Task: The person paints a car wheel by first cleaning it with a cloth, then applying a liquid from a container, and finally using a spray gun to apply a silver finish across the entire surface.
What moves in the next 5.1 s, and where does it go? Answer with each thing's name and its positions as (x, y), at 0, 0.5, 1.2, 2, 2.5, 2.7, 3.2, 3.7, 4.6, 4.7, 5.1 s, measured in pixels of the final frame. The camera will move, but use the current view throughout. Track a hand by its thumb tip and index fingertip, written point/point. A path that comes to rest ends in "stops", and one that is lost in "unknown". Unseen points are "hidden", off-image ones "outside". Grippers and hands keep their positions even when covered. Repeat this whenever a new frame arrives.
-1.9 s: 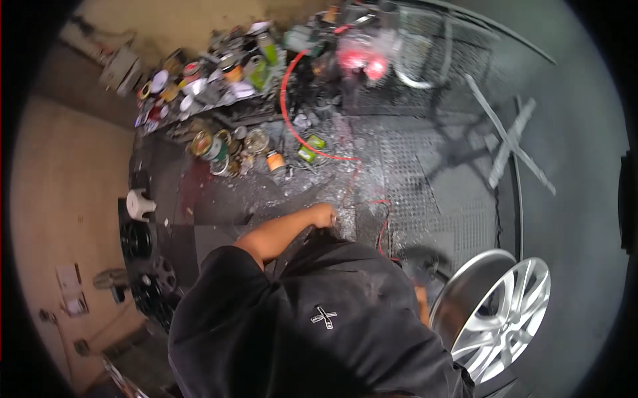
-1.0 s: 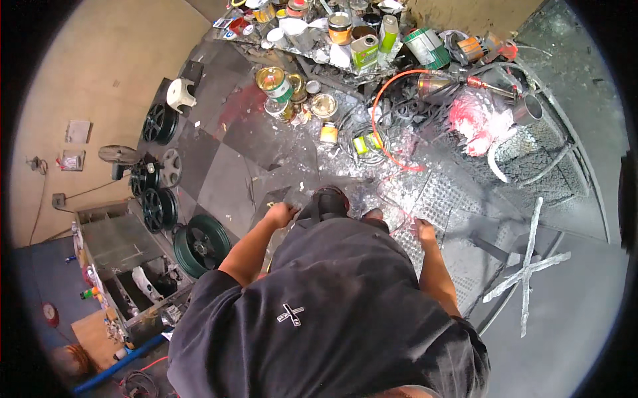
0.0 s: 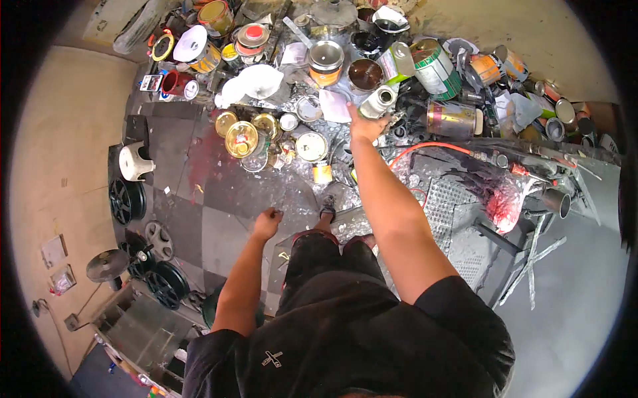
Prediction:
green rectangular metal can: (377, 103) (392, 159) (482, 269) (575, 273) (582, 245) (583, 241) (584, 240) (588, 247) (418, 148) (397, 126) (384, 104)
white paper cone strainer: (335, 105) (335, 105) (387, 148) (579, 213) (575, 207) stops
left hand: (283, 213)/(278, 213) (355, 142)/(351, 135) (370, 154)/(371, 138) (572, 213)/(576, 211) (565, 209)/(565, 205) (560, 206)/(566, 205) (559, 212)/(565, 209) (498, 180)/(501, 174) (274, 247)/(272, 245) (272, 244)/(270, 241) (263, 287)/(263, 286)
right hand: (350, 106)/(392, 116) (399, 178)/(415, 165) (483, 276)/(496, 275) (572, 274)/(589, 263) (576, 253)/(593, 238) (576, 250)/(593, 234) (577, 247)/(595, 232) (581, 254)/(596, 246) (441, 142)/(446, 130) (406, 130)/(421, 117) (368, 105)/(395, 113)

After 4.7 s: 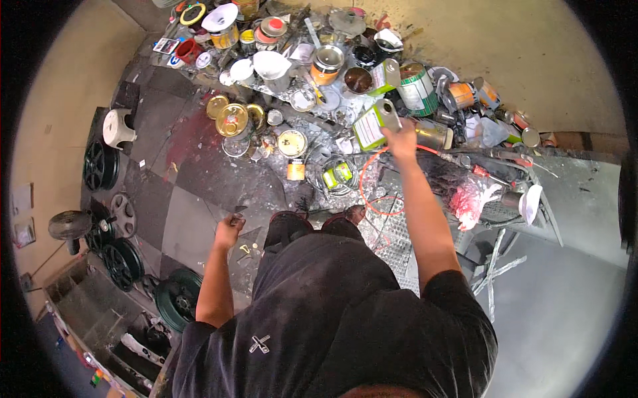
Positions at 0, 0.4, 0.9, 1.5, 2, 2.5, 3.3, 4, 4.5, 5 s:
green rectangular metal can: (377, 124) (367, 108) (356, 108) stops
white paper cone strainer: (530, 203) (530, 203) (530, 203) (530, 203) (529, 239) (496, 264) (431, 222) (320, 96) (329, 102) (329, 102)
spray gun with metal cup: (508, 194) (508, 194) (508, 194) (504, 189) (503, 224) (467, 238) (377, 223) (378, 238) (427, 258) (501, 228)
red air hose: (363, 194) (363, 194) (363, 194) (362, 198) (375, 240) (362, 255) (387, 284) (364, 282) (330, 314) (362, 247)
left hand: (242, 222)/(240, 219) (224, 268)/(224, 268) (261, 197)/(256, 196) (460, 164)/(456, 152) (461, 214)/(456, 205) (433, 242)/(441, 229) (397, 210)/(409, 210) (316, 105)/(316, 100) (299, 118)/(305, 108) (228, 192)/(227, 188)
right hand: (384, 128)/(398, 121) (353, 107)/(375, 118) (332, 196)/(344, 187) (389, 259)/(389, 257) (492, 211)/(496, 214) (449, 235)/(454, 231) (362, 230)/(372, 214) (357, 251)/(368, 239) (408, 257)/(419, 249) (494, 209)/(491, 209)

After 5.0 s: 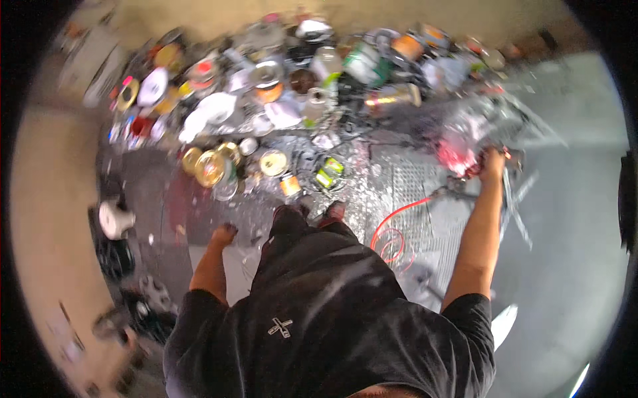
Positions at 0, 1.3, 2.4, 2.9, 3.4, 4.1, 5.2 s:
spray gun with metal cup: (500, 158) (482, 114) hidden hidden hidden hidden hidden
red air hose: (379, 229) (322, 171) (339, 146) stops
crumpled tan cloth: hidden hidden hidden (327, 315) (327, 315) (327, 315) (335, 341)
left hand: (237, 232)/(234, 229) (239, 216)/(237, 215) (282, 186)/(281, 184) (336, 203)/(334, 200) (348, 314)/(351, 309) (293, 307)/(300, 286) (293, 321)/(306, 307)
right hand: (486, 144)/(483, 145) (466, 101)/(466, 101) (412, 228)/(434, 220) (309, 323)/(303, 327) (324, 340)/(322, 339) (300, 337)/(296, 338) (322, 355)/(321, 344)

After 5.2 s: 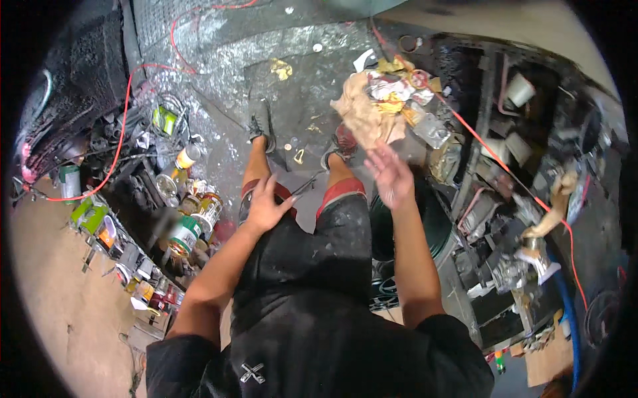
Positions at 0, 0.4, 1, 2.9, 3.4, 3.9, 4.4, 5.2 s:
crumpled tan cloth: (365, 114) (448, 241) (371, 234) (292, 200) (350, 152) (346, 171) (320, 167) (362, 158)
yellow masking tape roll: (420, 79) (420, 79) (420, 79) (420, 79) (415, 85) (385, 91) (363, 93) (455, 180)
left hand: (290, 202)/(272, 172) (423, 256)/(433, 242) (362, 271)/(361, 262) (294, 205)/(299, 202) (343, 168)/(344, 158) (350, 184)/(346, 178) (326, 181)/(319, 165) (365, 166)/(359, 156)
right hand: (396, 154)/(379, 142) (453, 264)/(402, 247) (352, 291)/(337, 268) (399, 102)/(409, 93) (403, 93)/(411, 92) (404, 97)/(399, 94) (372, 120)/(374, 104) (438, 201)/(472, 185)

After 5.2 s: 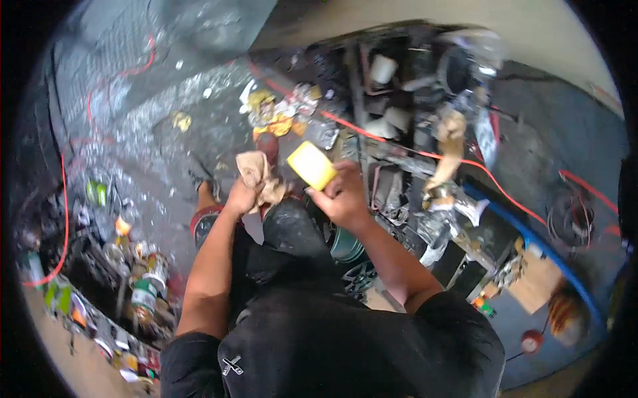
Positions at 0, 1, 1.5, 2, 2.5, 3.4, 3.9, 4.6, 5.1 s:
red air hose: (66, 234) (66, 234) (66, 234) (66, 234) (66, 234) (66, 234) (67, 200) (66, 133) (132, 68)
crumpled tan cloth: (259, 177) (286, 141) (258, 103) hidden hidden hidden hidden hidden hidden
left hand: (263, 183)/(257, 176) (222, 229)/(204, 207) (180, 263)/(185, 248) (166, 274)/(171, 263) (171, 277)/(176, 272) (152, 286)/(155, 281) (122, 298)/(124, 293) (37, 219)/(37, 210) unknown
right hand: (315, 188)/(338, 164) (290, 156)/(290, 151) (252, 175)/(255, 144) (151, 247)/(159, 221) unknown

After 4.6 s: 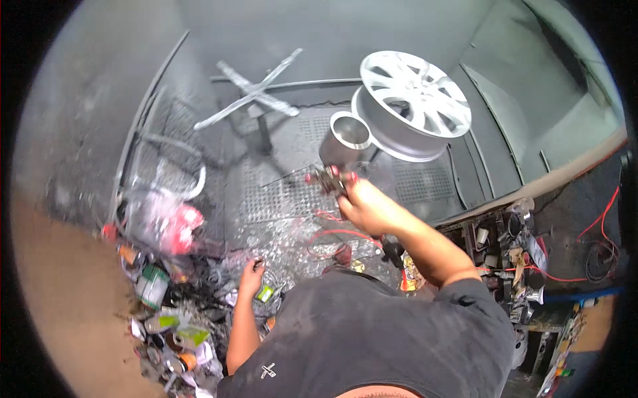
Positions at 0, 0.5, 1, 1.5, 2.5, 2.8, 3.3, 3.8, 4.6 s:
silver alloy car wheel: (414, 101) (414, 101) (414, 101) (412, 103) (410, 112) (407, 105) (429, 105) (427, 103) (417, 106)
spray gun with metal cup: (337, 164) (460, 168) (485, 162) (475, 142) (507, 142) (501, 155) (492, 156) (476, 147) (457, 111)
red air hose: (334, 233) (388, 220) (412, 237) (410, 228) (416, 256) (418, 255) (403, 196) (435, 258) (434, 213)
left hand: (265, 265)/(263, 259) (391, 169)/(393, 163) (427, 139)/(434, 134) (383, 93)/(389, 84) (387, 69)/(389, 66) (379, 73)/(377, 67) (422, 147)/(433, 130) (428, 142)/(439, 142) (374, 109)/(391, 98)
right hand: (341, 198)/(340, 193) (452, 196)/(446, 177) (475, 176)/(474, 159) (465, 144)/(462, 132) (494, 143)/(497, 138) (492, 162)/(491, 158) (480, 172)/(476, 172) (464, 172)/(461, 163) (463, 132)/(454, 123)

